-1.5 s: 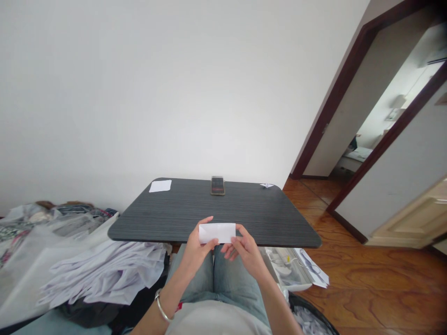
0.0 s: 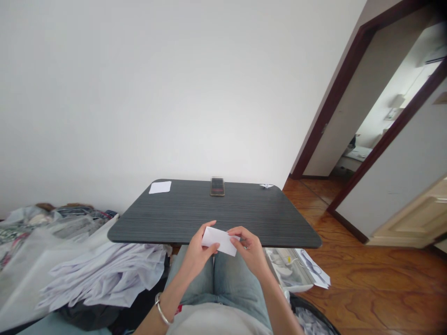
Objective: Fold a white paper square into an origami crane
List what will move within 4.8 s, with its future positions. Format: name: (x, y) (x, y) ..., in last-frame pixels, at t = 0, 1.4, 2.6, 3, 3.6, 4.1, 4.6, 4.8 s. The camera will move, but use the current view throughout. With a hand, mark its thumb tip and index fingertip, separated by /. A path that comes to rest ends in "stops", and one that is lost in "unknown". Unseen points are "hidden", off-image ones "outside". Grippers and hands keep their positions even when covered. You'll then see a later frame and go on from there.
left hand: (220, 243)/(216, 223) (213, 233)/(217, 228) (208, 231)/(212, 225) (214, 237)/(214, 230) (207, 235)/(209, 234) (209, 234)/(210, 233) (211, 232)/(213, 234) (214, 236)/(216, 230)
right hand: (231, 238)/(228, 237) (236, 238)/(230, 240) (238, 234)/(230, 235) (231, 236)/(230, 235) (237, 232)/(234, 231) (234, 234)/(232, 232) (233, 234)/(228, 239) (233, 234)/(230, 241)

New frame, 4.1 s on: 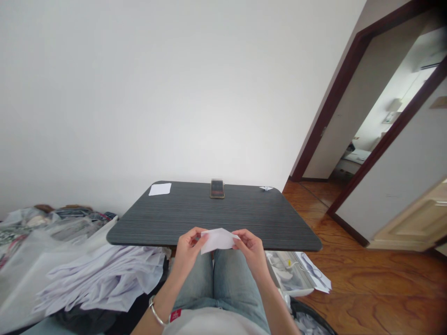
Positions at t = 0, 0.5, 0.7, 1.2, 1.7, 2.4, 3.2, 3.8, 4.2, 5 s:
left hand: (210, 237)/(210, 236) (211, 234)/(213, 237) (214, 238)/(216, 233) (216, 239)/(220, 239) (216, 240)/(221, 243) (220, 250)/(220, 238) (216, 239)/(216, 237) (215, 238)/(217, 244) (217, 239)/(216, 236) (212, 237)/(209, 238)
right hand: (234, 237)/(232, 235) (233, 236)/(228, 242) (233, 237)/(230, 244) (232, 237)/(234, 247) (235, 237)/(234, 241) (237, 234)/(238, 241) (233, 237)/(231, 231) (233, 237)/(231, 232) (234, 236)/(232, 238) (228, 243)/(225, 241)

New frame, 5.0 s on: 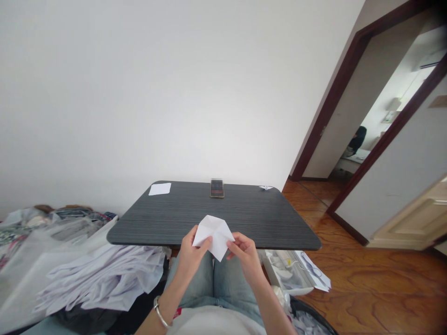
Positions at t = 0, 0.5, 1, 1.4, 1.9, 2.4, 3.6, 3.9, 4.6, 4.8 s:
white paper square: (214, 234) (213, 241) (220, 236) (223, 239) (223, 244) (218, 246) (220, 244) (223, 249) (216, 242) (215, 243)
left hand: (212, 237)/(208, 237) (212, 238)/(209, 242) (212, 237)/(214, 236) (215, 240)/(223, 240) (221, 241)/(219, 246) (218, 239)/(214, 235) (219, 240)/(219, 242) (222, 243)/(221, 249) (214, 237)/(212, 244) (218, 241)/(213, 240)
right hand: (227, 242)/(224, 240) (227, 242)/(222, 242) (228, 240)/(226, 238) (229, 239)/(226, 239) (233, 236)/(224, 247) (225, 242)/(227, 238) (225, 240)/(224, 246) (227, 240)/(226, 248) stops

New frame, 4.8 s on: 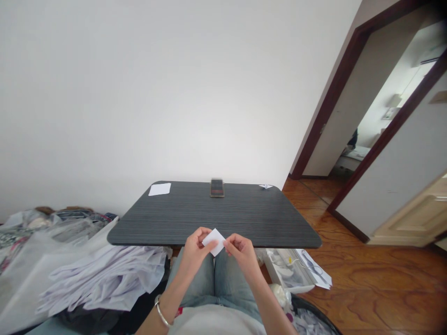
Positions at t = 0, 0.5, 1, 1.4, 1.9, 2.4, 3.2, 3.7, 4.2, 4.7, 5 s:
white paper square: (215, 242) (218, 242) (214, 236) (220, 234) (221, 241) (220, 239) (222, 244) (221, 250) stops
left hand: (218, 240)/(213, 239) (217, 237)/(215, 246) (214, 233)/(214, 236) (216, 238)/(210, 222) (217, 241)/(211, 241) (215, 242)/(210, 245) (219, 245)/(219, 242) (219, 241)/(222, 241) stops
right hand: (224, 241)/(226, 248) (226, 239)/(228, 248) (222, 243)/(224, 230) (229, 240)/(229, 232) (230, 241)/(231, 231) (227, 242)/(226, 246) (229, 243)/(228, 236) (226, 242)/(226, 244) (229, 241)/(228, 242) (227, 242)/(229, 245) (228, 241)/(230, 246)

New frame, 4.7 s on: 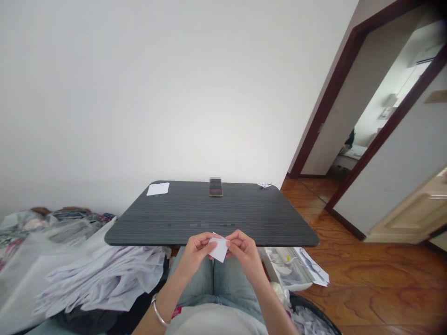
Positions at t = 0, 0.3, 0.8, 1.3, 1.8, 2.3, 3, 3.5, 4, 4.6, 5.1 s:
left hand: (219, 242)/(222, 240) (220, 243)/(222, 240) (220, 244)/(221, 243) (218, 243)/(216, 244) (219, 244)/(218, 247) (220, 244)/(215, 245) (220, 243)/(226, 243) (219, 247)/(226, 246) (217, 249)/(228, 250) (217, 248)/(228, 253) (216, 241)/(221, 239)

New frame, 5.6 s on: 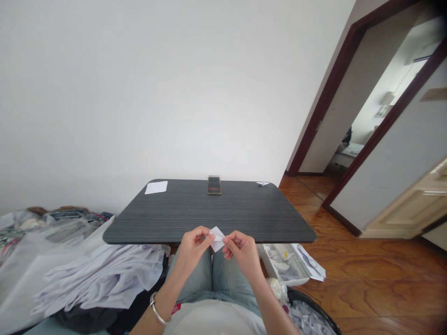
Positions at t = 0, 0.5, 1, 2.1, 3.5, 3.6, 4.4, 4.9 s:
left hand: (216, 235)/(214, 242) (215, 233)/(211, 242) (214, 232)/(209, 243) (218, 235)/(212, 244) (217, 235)/(209, 234) (218, 237)/(212, 233) (213, 235)/(212, 235) (215, 237)/(213, 237)

